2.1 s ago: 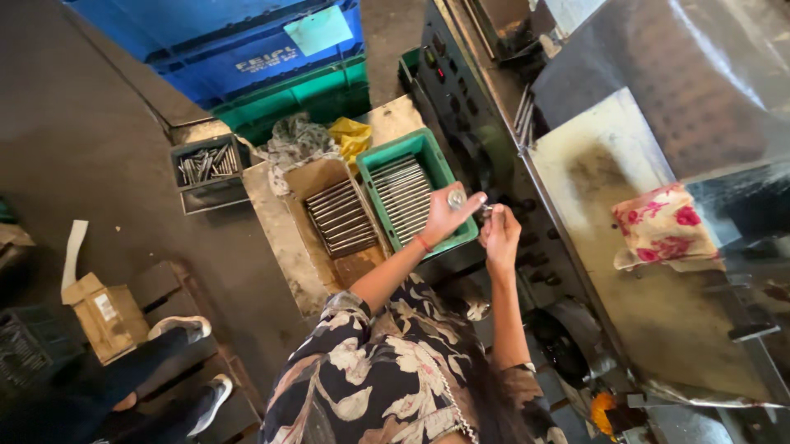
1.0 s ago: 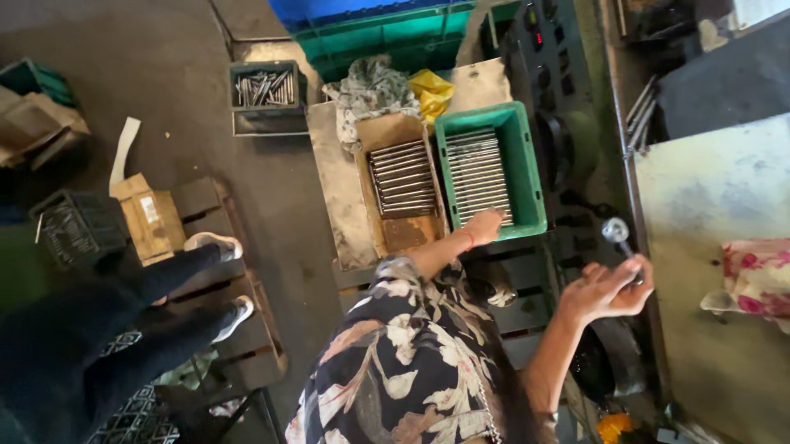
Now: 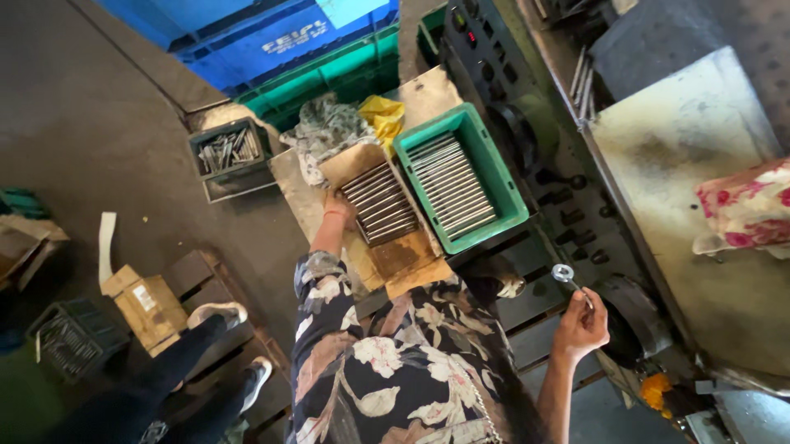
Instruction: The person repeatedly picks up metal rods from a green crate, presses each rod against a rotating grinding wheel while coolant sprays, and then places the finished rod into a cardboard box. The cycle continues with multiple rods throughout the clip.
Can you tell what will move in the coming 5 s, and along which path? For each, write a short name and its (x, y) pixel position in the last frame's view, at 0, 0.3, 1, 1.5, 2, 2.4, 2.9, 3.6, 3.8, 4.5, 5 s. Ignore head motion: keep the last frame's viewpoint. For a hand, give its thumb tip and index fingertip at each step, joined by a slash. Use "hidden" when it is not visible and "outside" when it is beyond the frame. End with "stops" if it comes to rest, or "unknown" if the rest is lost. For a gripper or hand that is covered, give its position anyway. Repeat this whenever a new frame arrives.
steel rod: hidden hidden (398, 242) (530, 274) (610, 334) (654, 361) (776, 436) outside outside (643, 257) (625, 225)
metal ring clamp: (563, 273) (550, 271) (540, 271) (567, 251) (606, 325) (710, 343) outside outside outside (680, 217) (658, 186)
small metal key wrench: (581, 294) (570, 290) (557, 290) (585, 275) (613, 327) (718, 370) outside outside outside (773, 311) hidden
left hand: (360, 212)/(355, 203) (369, 232)/(367, 217) (409, 256)/(407, 248) (561, 267)/(575, 246) (614, 355)/(628, 339) (732, 366)/(713, 357) outside outside outside (700, 227)/(694, 226) (677, 193)/(666, 192)
right hand: (579, 293)/(586, 291) (568, 289)/(576, 287) (556, 290)/(564, 286) (594, 285)/(592, 275) (629, 327)/(613, 344) (729, 385)/(714, 378) outside outside outside (773, 299)/(770, 289) (779, 238)/(749, 245)

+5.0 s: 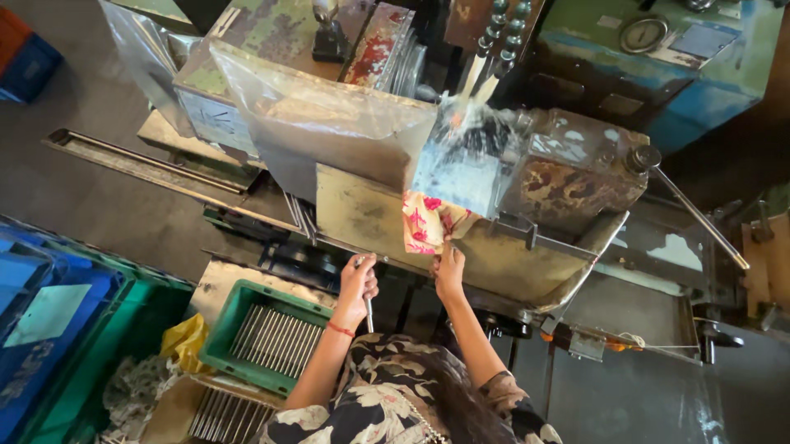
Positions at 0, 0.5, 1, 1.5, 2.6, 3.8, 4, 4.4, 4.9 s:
steel rod: (367, 302) (444, 216) (482, 132) (475, 130) (493, 102) (470, 95) (474, 93) (474, 97) (468, 98)
steel rod: hidden hidden hidden hidden (500, 82) (477, 85) (480, 83) (478, 89) (480, 116)
metal ring clamp: (360, 261) (455, 177) hidden hidden (470, 82) (447, 88) (449, 86) (449, 89) (444, 91)
metal ring clamp: hidden hidden hidden hidden (479, 71) (454, 79) (457, 77) (456, 81) (479, 104)
long metal tailstock lever: (697, 216) (697, 216) (692, 207) (690, 202) (692, 194) (682, 201) (687, 201) (695, 201) (698, 207)
left hand: (374, 257)/(370, 260) (480, 170)/(478, 172) (497, 73)/(481, 81) (492, 75)/(480, 70) (512, 55)/(497, 54) (487, 60)/(461, 58) (489, 58)/(461, 56) (485, 62)/(459, 65) (499, 112)/(491, 123)
right hand: (447, 233)/(440, 249) (478, 274)/(474, 277) (737, 198)/(738, 221) (744, 198)/(735, 226) (749, 191)/(739, 213) (731, 205)/(725, 227) (732, 205)/(727, 224) (755, 222)/(745, 235) (595, 313)/(585, 317)

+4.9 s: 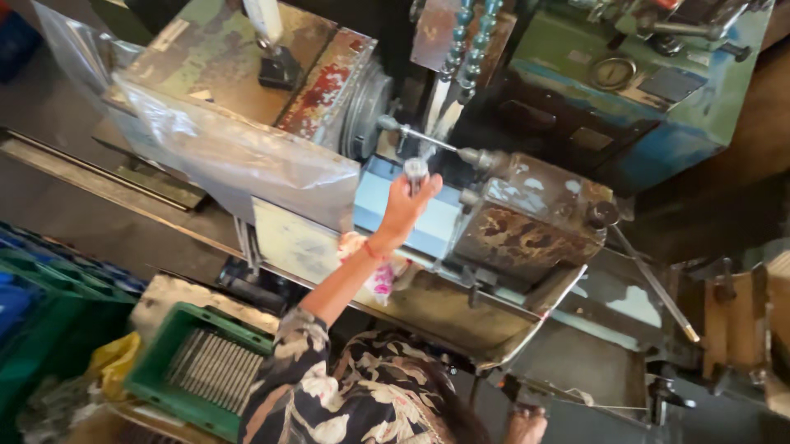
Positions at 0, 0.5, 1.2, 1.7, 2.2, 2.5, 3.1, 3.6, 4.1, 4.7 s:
steel rod: (415, 181) (240, 297) (318, 293) (334, 314) (289, 303) (254, 324) (212, 414) hidden hidden hidden
steel rod: hidden hidden hidden hidden hidden hidden hidden outside outside (376, 367)
metal ring clamp: (416, 168) (242, 295) (318, 290) (333, 311) (289, 301) (242, 298) (293, 313) (307, 338) (308, 339) (393, 334)
small metal key wrench: hidden hidden (374, 294) (366, 307) (321, 301) (271, 296) (316, 315) (328, 343) (331, 345) (420, 352)
left hand: (436, 178)/(428, 189) (267, 287)/(263, 291) (341, 282)/(339, 294) (354, 298)/(340, 302) (302, 281)/(296, 300) (264, 317)/(267, 321) (133, 442)/(129, 441) outside (110, 419)/(116, 412) (395, 349)/(399, 328)
right hand: (538, 386)/(527, 390) (549, 384)/(546, 390) (366, 291)/(357, 303) (374, 294)/(368, 306) (317, 301)/(319, 294) (275, 297)/(276, 292) (315, 317)/(319, 314) (330, 347)/(332, 339) (331, 350)/(334, 341) (425, 360)/(426, 350)

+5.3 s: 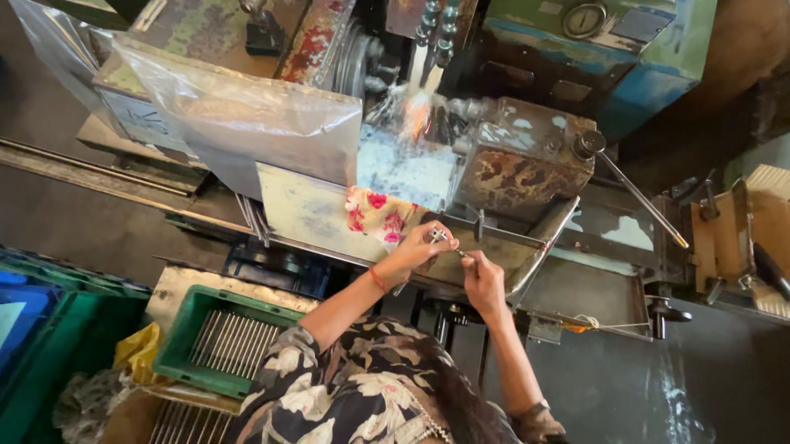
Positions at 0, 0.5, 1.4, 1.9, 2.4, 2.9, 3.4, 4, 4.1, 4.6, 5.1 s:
steel rod: hidden hidden hidden hidden hidden (413, 94) hidden hidden hidden hidden (430, 91)
steel rod: (415, 265) (444, 259) (434, 275) (434, 215) (408, 186) (407, 186) (428, 145) (431, 123) (429, 121) (430, 121) (432, 112)
metal ring clamp: (436, 236) (455, 248) (454, 243) (454, 185) (407, 152) (405, 153) (423, 111) hidden hidden hidden hidden
small metal key wrench: (462, 253) (480, 263) (485, 267) (499, 230) (572, 206) (567, 204) hidden hidden hidden hidden hidden
long metal tailstock lever: (642, 197) (642, 197) (642, 197) (642, 197) (642, 197) (642, 197) (644, 190) (640, 178) stops
left hand: (456, 244)/(449, 242) (476, 258)/(466, 252) (473, 249)/(464, 250) (456, 178)/(457, 188) (378, 122)/(406, 155) (376, 125)/(410, 141) (435, 93)/(429, 107) (429, 72)/(430, 72) (429, 70)/(431, 71) (432, 74)/(427, 75) (432, 67)/(424, 63)
right hand: (469, 257)/(466, 259) (480, 271)/(478, 259) (479, 271)/(473, 290) (494, 231)/(505, 244) (553, 185)/(531, 204) (555, 191)/(528, 206) (641, 186)/(636, 196) (686, 191)/(678, 215) (688, 191)/(679, 215) (688, 191)/(679, 212) (683, 200)/(675, 220)

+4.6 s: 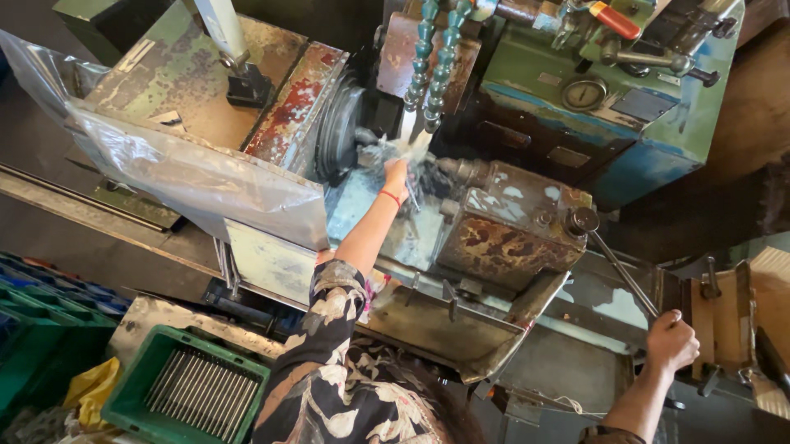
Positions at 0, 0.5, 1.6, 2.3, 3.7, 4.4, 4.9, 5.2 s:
steel rod: hidden (410, 163) (408, 161) (398, 152) (248, 329) (270, 330) (237, 356) (218, 414)
steel rod: (410, 190) (413, 181) (416, 157) (409, 150) (381, 175) hidden hidden hidden
metal ring clamp: hidden (388, 147) (384, 146) (375, 145) (240, 333) (259, 336) (202, 321) (222, 338)
metal ring clamp: hidden hidden (394, 145) (384, 142) (353, 165) hidden hidden hidden
small metal key wrench: hidden hidden hidden hidden (292, 338) (295, 315) (233, 318) (252, 336)
long metal tailstock lever: (627, 276) (623, 282) (629, 271) (626, 275) (626, 318) stops
left hand: (413, 146)/(408, 147) (413, 139)/(406, 133) (418, 137)/(396, 126) (407, 129)/(382, 120) (262, 319)/(260, 330) (273, 313)/(272, 334) (230, 355)/(229, 361) (211, 408)/(210, 403)
right hand: (680, 299)/(670, 317) (675, 308)/(666, 326) (699, 296)/(671, 312) (672, 308)/(676, 315) (301, 334)/(292, 344) (299, 317)/(293, 317) (235, 321)/(237, 315) (253, 335)/(255, 328)

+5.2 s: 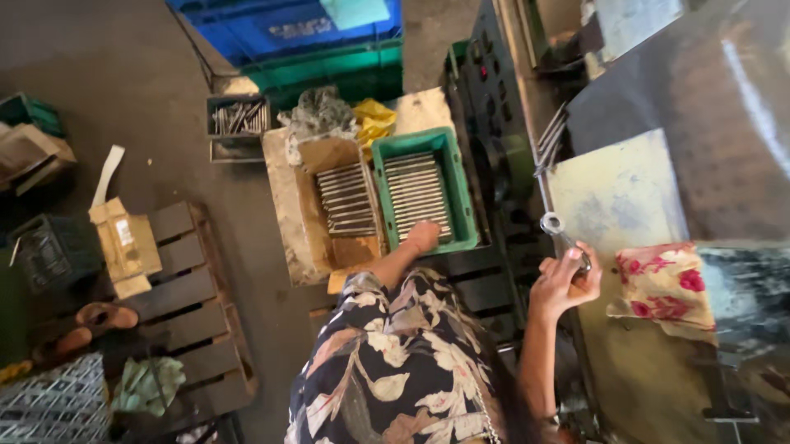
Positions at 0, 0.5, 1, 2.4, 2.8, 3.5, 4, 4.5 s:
steel rod: hidden hidden (343, 239) (611, 381) (646, 408) (628, 424) (610, 406) (722, 350)
metal ring clamp: (551, 223) (531, 257) (530, 279) (666, 389) (663, 412) (687, 430) (668, 415) outside
small metal key wrench: (573, 249) (551, 279) (546, 304) (647, 418) (644, 439) outside (640, 438) outside
left hand: (443, 233)/(443, 229) (358, 233)/(345, 222) (361, 242)/(358, 239) (673, 425)/(665, 409) outside/(667, 431) outside outside/(668, 431) outside
right hand: (579, 251)/(581, 246) (556, 284)/(554, 279) (547, 307)/(549, 301) (647, 427)/(636, 422) (638, 439)/(656, 443) outside (636, 442)/(600, 431) outside

